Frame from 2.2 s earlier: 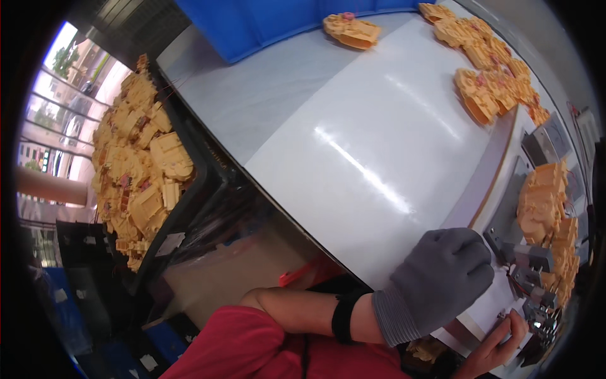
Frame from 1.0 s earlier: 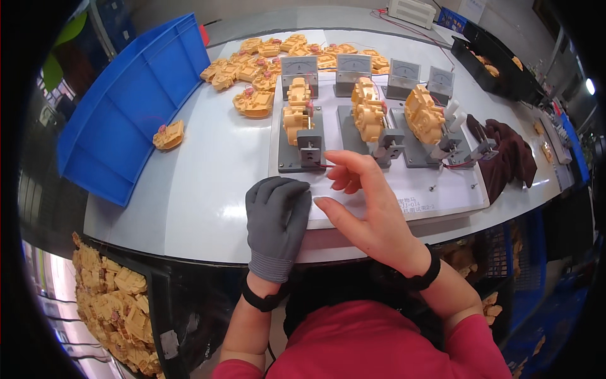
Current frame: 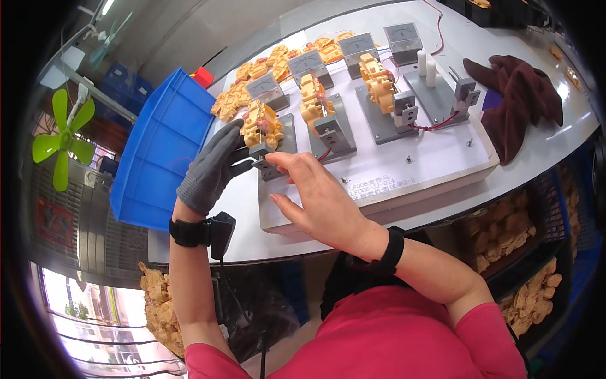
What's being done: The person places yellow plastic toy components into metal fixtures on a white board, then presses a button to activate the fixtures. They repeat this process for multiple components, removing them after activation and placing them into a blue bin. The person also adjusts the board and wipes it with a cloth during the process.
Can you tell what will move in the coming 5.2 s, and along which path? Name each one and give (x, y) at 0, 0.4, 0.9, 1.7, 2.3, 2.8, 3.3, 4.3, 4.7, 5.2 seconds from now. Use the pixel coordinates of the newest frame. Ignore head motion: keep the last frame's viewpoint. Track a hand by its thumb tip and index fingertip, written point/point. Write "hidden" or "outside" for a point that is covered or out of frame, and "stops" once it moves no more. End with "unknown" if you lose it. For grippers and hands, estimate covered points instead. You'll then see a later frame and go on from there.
yellow plastic toy gearbox: (261, 126) (261, 126) (261, 126) (264, 125) (263, 127) (255, 122) (256, 217) hidden hidden hidden
left hand: (225, 139)/(238, 122) (230, 117)/(239, 112) (241, 105)/(247, 100) (270, 94)/(263, 104) (275, 101)/(269, 105) (260, 109)/(250, 86) (231, 205)/(225, 158) (264, 236)/(260, 216) (275, 233)/(262, 213) (291, 239)/(273, 217)
right hand: (279, 196)/(273, 155) (278, 198)/(272, 157) (279, 199)/(271, 158) (275, 194)/(267, 153) (265, 189)/(259, 150) (258, 197)/(256, 172) (313, 255)/(311, 195) (541, 244)/(543, 237) (374, 194)/(365, 178) (379, 195)/(371, 181)

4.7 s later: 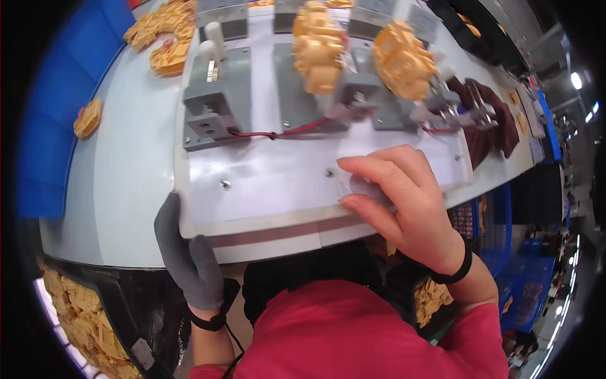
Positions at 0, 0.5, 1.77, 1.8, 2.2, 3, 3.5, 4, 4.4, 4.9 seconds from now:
left hand: (195, 234)/(172, 197) (226, 246)/(192, 208) (244, 233)/(204, 191) (244, 233)/(204, 191) (224, 241)/(188, 203) (223, 243)/(189, 202) (225, 243)/(190, 200) (228, 243)/(192, 199) (215, 245)/(185, 204) (180, 245)/(162, 209)
right hand: (357, 195)/(356, 174) (354, 193)/(353, 176) (387, 168)/(379, 159) (387, 168)/(379, 160) (355, 187)/(353, 172) (351, 189)/(350, 172) (350, 190)/(348, 175) (353, 190)/(351, 175) (343, 193)/(342, 179) (333, 193)/(335, 182)

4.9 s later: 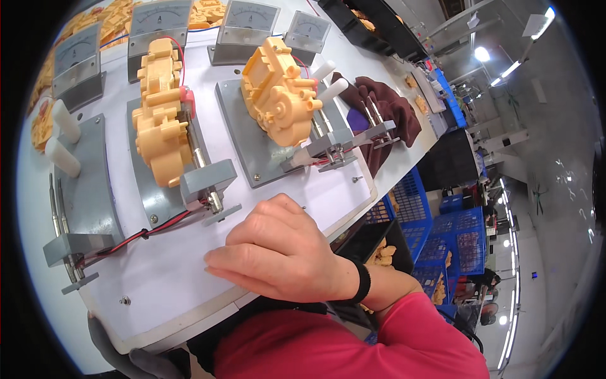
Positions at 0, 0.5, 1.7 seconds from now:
right hand: (227, 264)/(224, 260) (223, 265)/(222, 261) (215, 261)/(215, 249)

